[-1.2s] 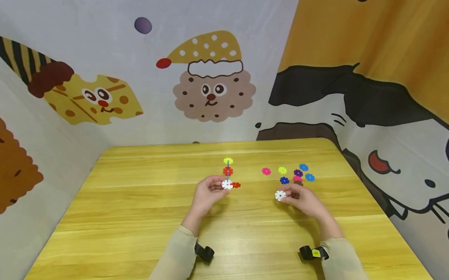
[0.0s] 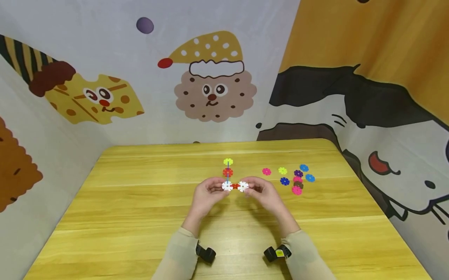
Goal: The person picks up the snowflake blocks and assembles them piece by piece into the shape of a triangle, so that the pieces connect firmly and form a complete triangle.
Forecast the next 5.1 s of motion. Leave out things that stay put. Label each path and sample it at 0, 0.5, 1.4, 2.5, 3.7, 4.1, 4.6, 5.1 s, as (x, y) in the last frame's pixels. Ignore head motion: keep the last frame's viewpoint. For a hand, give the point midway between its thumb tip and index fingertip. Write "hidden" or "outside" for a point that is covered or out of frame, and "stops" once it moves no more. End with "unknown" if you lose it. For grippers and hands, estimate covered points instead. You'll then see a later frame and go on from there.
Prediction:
multicolored snowflake block assembly: (228, 177) (226, 176) (219, 173) (217, 173) (219, 174) stops
white snowflake block: (243, 187) (242, 185) (234, 182) (233, 181) (235, 182) stops
pink snowflake block: (297, 191) (297, 191) (297, 191) (297, 191) (288, 193) (267, 189) (248, 185) (246, 184)
left hand: (228, 188) (227, 187) (220, 185) (218, 184) (220, 185) stops
right hand: (244, 186) (244, 183) (290, 185) (298, 190) (289, 193) (269, 189) (251, 184) (249, 183)

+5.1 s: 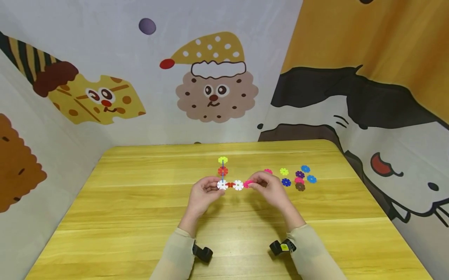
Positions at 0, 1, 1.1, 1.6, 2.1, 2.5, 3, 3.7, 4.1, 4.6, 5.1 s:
multicolored snowflake block assembly: (223, 177) (224, 176) (225, 175) (219, 174) (218, 177) (219, 177) (217, 176) (213, 175) (210, 174) (209, 175) (206, 174)
white snowflake block: (238, 185) (238, 183) (240, 183) (234, 184) (233, 185) (233, 185) (231, 185) (227, 183) (224, 183) stops
pink snowflake block: (248, 184) (246, 183) (247, 182) (242, 183) (242, 185) (242, 185) (240, 186) (236, 185) (233, 184) stops
left hand: (223, 188) (223, 185) (222, 185) (237, 189) (241, 190) (241, 186) (240, 186) (236, 185) (233, 185) (231, 185) (228, 182)
right hand: (250, 184) (248, 184) (249, 183) (244, 185) (243, 186) (244, 187) (250, 187) (297, 184) (303, 186) stops

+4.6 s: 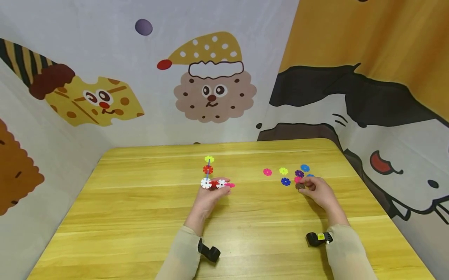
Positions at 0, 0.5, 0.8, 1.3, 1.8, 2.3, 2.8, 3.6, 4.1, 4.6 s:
brown snowflake block: (300, 186) (300, 187) (295, 189) (267, 190) (244, 189) stops
right hand: (302, 187) (303, 187) (298, 188) (269, 189) (247, 186) stops

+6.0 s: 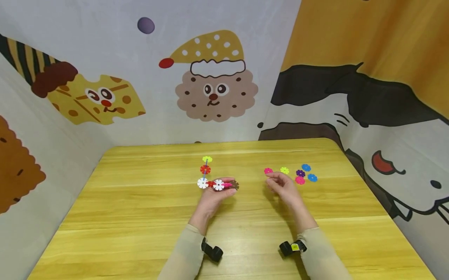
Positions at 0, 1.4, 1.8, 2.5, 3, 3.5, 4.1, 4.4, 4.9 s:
pink snowflake block: (300, 180) (300, 180) (299, 182) (275, 187) (246, 188) stops
right hand: (269, 178) (303, 180) (302, 182) (278, 186) (250, 189) (247, 190) stops

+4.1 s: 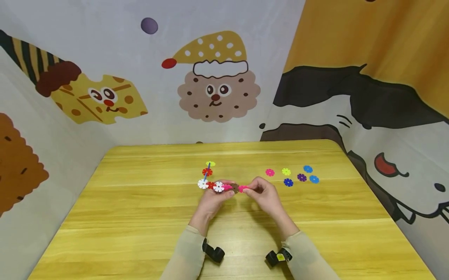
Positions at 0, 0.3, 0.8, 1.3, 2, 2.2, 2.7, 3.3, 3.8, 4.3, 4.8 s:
multicolored snowflake block assembly: (206, 177) (206, 177) (208, 177) (220, 174) (220, 187) (220, 189) (221, 194) stops
white snowflake block: (219, 187) (219, 187) (222, 187) (233, 183) (235, 196) (235, 197) (235, 203) stops
pink snowflake block: (227, 187) (228, 187) (230, 187) (242, 184) (243, 195) (243, 196) (242, 201) stops
brown snowflake block: (235, 188) (235, 188) (237, 189) (249, 185) (250, 194) (250, 195) (248, 199) stops
pink snowflake block: (243, 188) (243, 188) (245, 189) (256, 185) (258, 192) (257, 193) (256, 197) (255, 201) stops
left hand: (235, 189) (236, 189) (238, 189) (224, 187) (216, 169) (219, 170) (222, 175) stops
right hand: (247, 191) (247, 191) (246, 190) (258, 187) (260, 194) (260, 195) (257, 198) (272, 190) (301, 178) stops

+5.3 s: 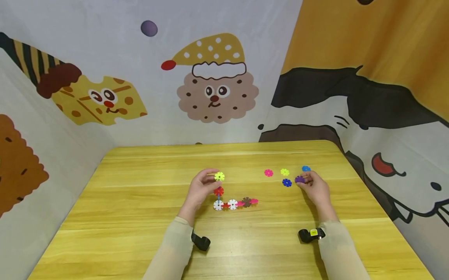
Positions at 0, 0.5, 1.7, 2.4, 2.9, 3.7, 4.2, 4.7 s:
purple snowflake block: (300, 180) (269, 181) (228, 178) stops
left hand: (221, 178) (220, 177) (218, 176) (220, 177) (220, 177) (225, 181) (226, 179) (230, 180)
right hand: (303, 180) (273, 180) (230, 179) stops

